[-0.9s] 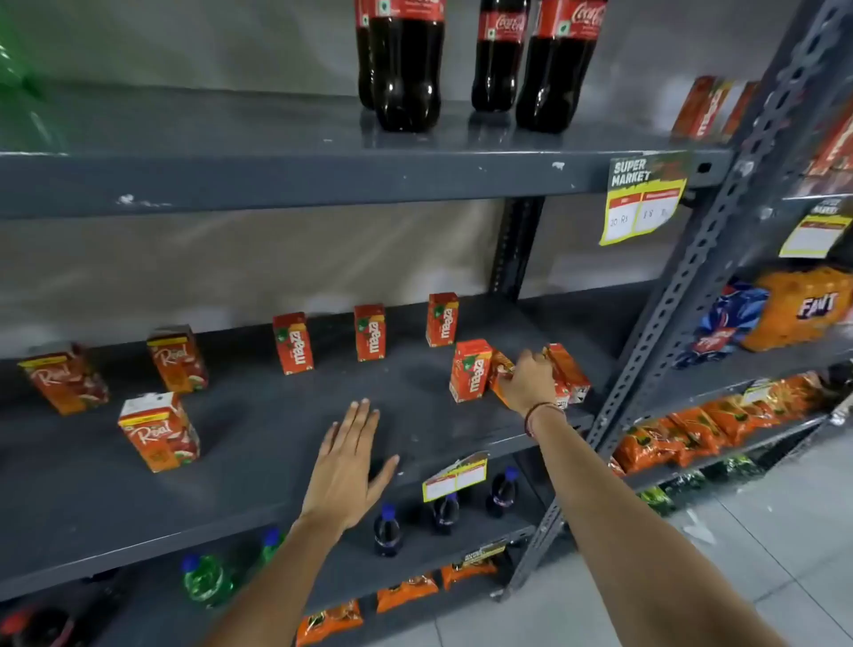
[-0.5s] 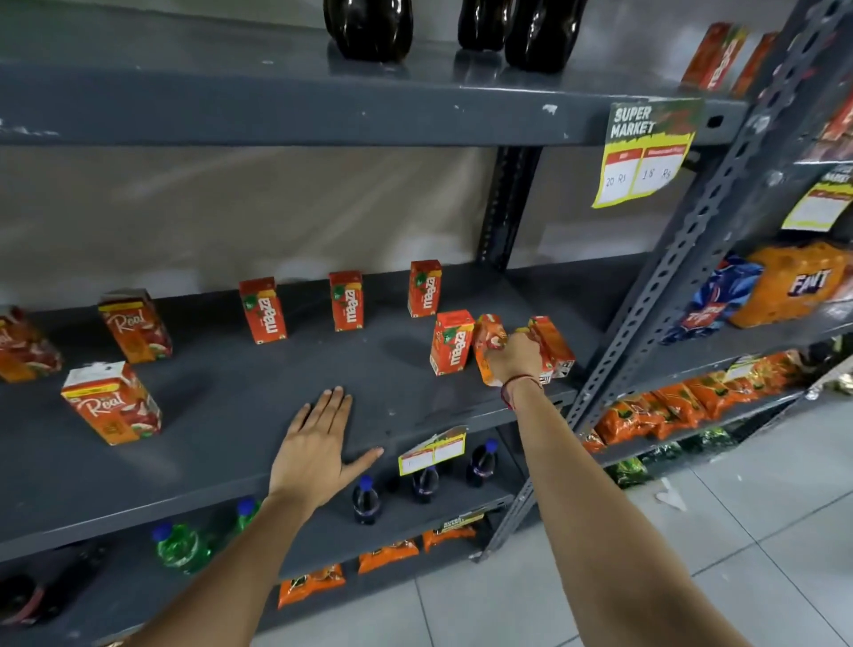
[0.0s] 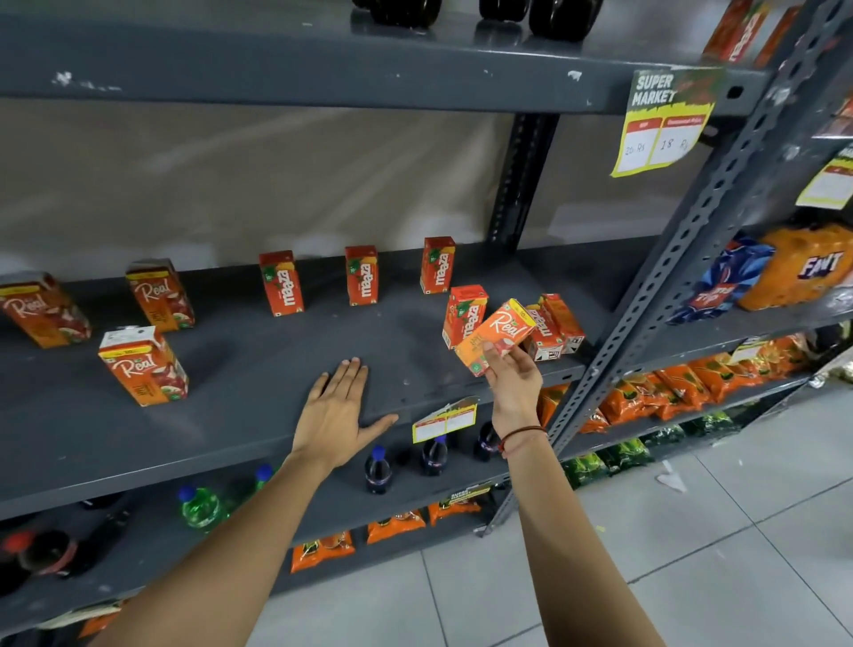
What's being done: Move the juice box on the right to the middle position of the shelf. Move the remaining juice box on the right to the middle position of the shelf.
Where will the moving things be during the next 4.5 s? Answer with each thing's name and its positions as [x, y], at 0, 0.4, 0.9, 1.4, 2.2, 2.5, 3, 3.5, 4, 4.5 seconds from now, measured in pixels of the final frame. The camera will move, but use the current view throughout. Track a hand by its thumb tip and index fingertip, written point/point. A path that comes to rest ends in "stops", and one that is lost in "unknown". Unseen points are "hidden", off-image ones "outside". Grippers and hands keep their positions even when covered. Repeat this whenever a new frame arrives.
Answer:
orange Real juice box: [494, 336] [357, 344] [14, 405] outside [3, 388] stops
red Maaza juice box: [541, 334] [541, 334] [541, 334] [541, 334] [541, 334] [531, 320] [523, 329] [506, 344] [390, 324] [387, 317]
left hand: [394, 411]/[361, 361] [278, 436]/[262, 410] [49, 492]/[28, 473] [54, 500]/[29, 468] [350, 407]/[340, 377] [370, 408]/[354, 373] [375, 414]/[354, 375] stops
right hand: [483, 347]/[502, 343] [353, 359]/[368, 348] [56, 429]/[69, 386] [14, 421]/[45, 377] [467, 333]/[470, 332] [534, 340]/[551, 326] [506, 332]/[542, 316] [493, 351]/[502, 352] [391, 337]/[397, 314] [542, 286]/[550, 287]

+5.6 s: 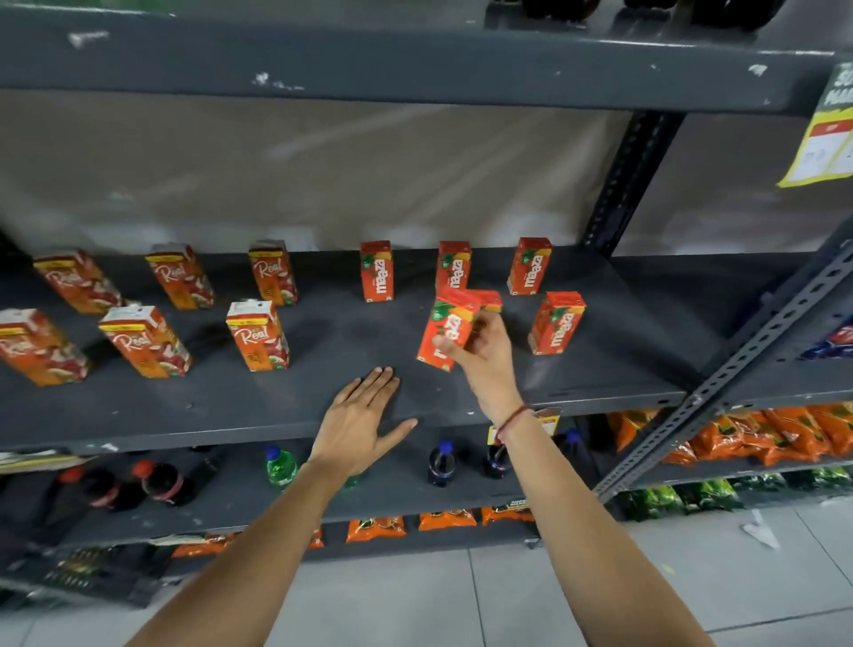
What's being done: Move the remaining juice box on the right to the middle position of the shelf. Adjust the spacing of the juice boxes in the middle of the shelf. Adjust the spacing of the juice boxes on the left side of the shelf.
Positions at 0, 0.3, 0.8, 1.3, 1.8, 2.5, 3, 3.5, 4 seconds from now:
red Maaza juice box: [485, 306] [485, 306] [485, 306] [474, 322] stops
red Maaza juice box: [448, 330] [404, 336] [377, 332] stops
left hand: [413, 419]/[394, 374] [416, 417]/[407, 377] [382, 369]/[356, 328] [390, 363]/[378, 331] [390, 365]/[379, 336] [296, 387]/[289, 370] [171, 388]/[142, 344] [179, 376]/[167, 351] [178, 380]/[164, 351]
right hand: [434, 342]/[459, 318] [396, 349]/[417, 325] [473, 362]/[507, 335] [456, 359]/[468, 327] [458, 361]/[469, 329] [403, 369]/[413, 367] [260, 377]/[284, 336] stops

